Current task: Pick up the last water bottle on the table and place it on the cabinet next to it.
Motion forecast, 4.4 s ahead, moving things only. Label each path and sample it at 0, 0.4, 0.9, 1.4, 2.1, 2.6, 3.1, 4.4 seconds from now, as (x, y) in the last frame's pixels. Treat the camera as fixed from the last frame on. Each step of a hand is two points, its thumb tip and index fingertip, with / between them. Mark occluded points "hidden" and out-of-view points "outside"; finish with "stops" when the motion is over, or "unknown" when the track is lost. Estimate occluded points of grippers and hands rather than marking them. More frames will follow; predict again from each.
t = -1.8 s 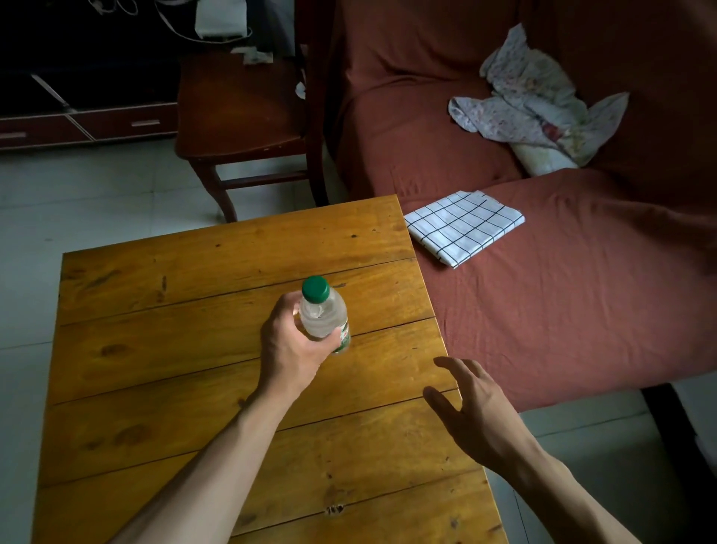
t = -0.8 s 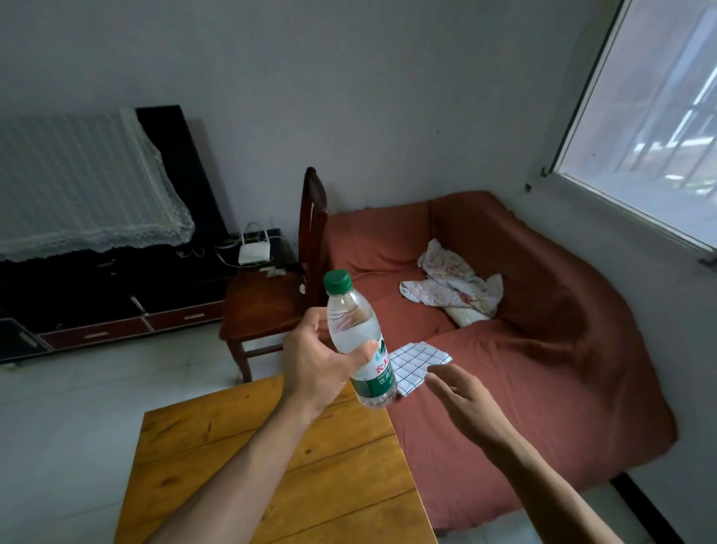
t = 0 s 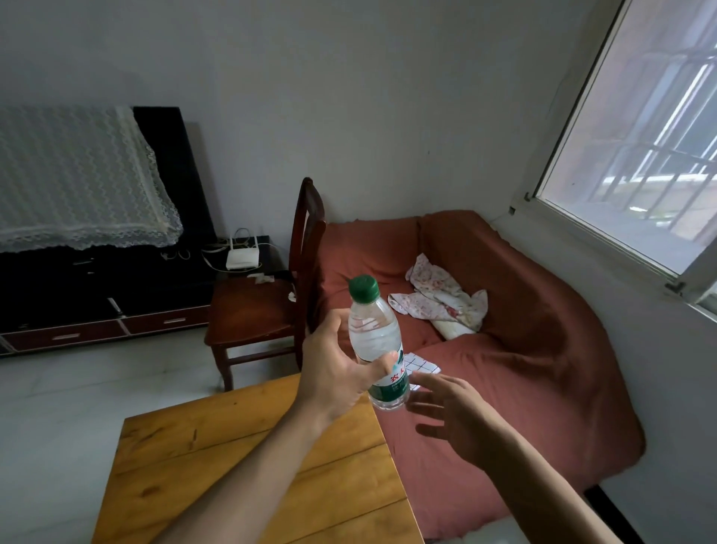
clear water bottle with green cap: (378, 344) (356, 351) (214, 501) hidden hidden hidden hidden hidden
left hand: (397, 352)/(368, 320) (381, 362)/(346, 320) (263, 503)/(188, 461) unknown
right hand: (410, 376)/(401, 386) (414, 361)/(389, 382) (307, 420)/(282, 466) outside unknown

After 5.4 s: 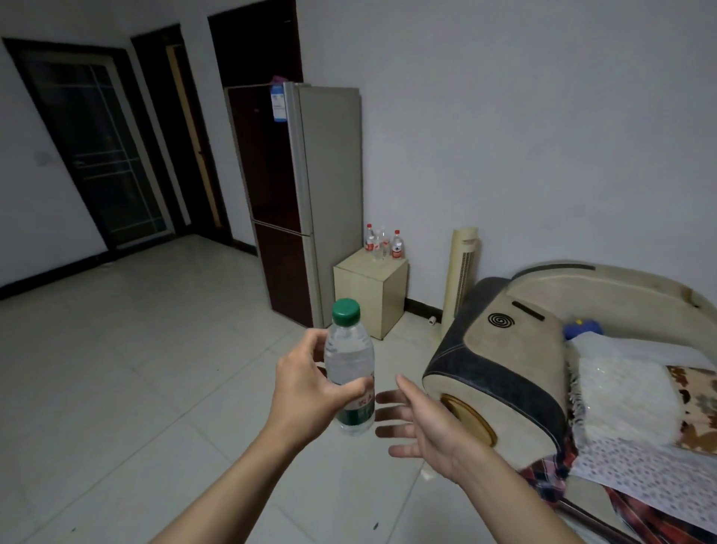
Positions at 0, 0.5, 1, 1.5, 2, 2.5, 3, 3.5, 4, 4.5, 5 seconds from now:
clear water bottle with green cap: (351, 367) (346, 273) (345, 231) (360, 206) (357, 191) (357, 188) (370, 185) (370, 185) (375, 187) (371, 200) (366, 228)
left hand: (373, 383)/(347, 339) (360, 280)/(343, 258) (354, 238)/(343, 222) (367, 211)/(358, 200) (364, 194)/(356, 185) (362, 191)/(356, 184) (373, 189)/(369, 182) (374, 186)/(370, 184) (377, 190)/(375, 185) (374, 202)/(371, 197) (369, 232)/(366, 226)
right hand: (395, 376)/(377, 400) (380, 289)/(368, 309) (372, 246)/(363, 263) (381, 219)/(373, 232) (376, 202)/(371, 215) (376, 199)/(369, 211) (384, 194)/(378, 204) (384, 193)/(379, 202) (387, 194)/(382, 202) (387, 201)/(387, 207) (384, 225)/(389, 232)

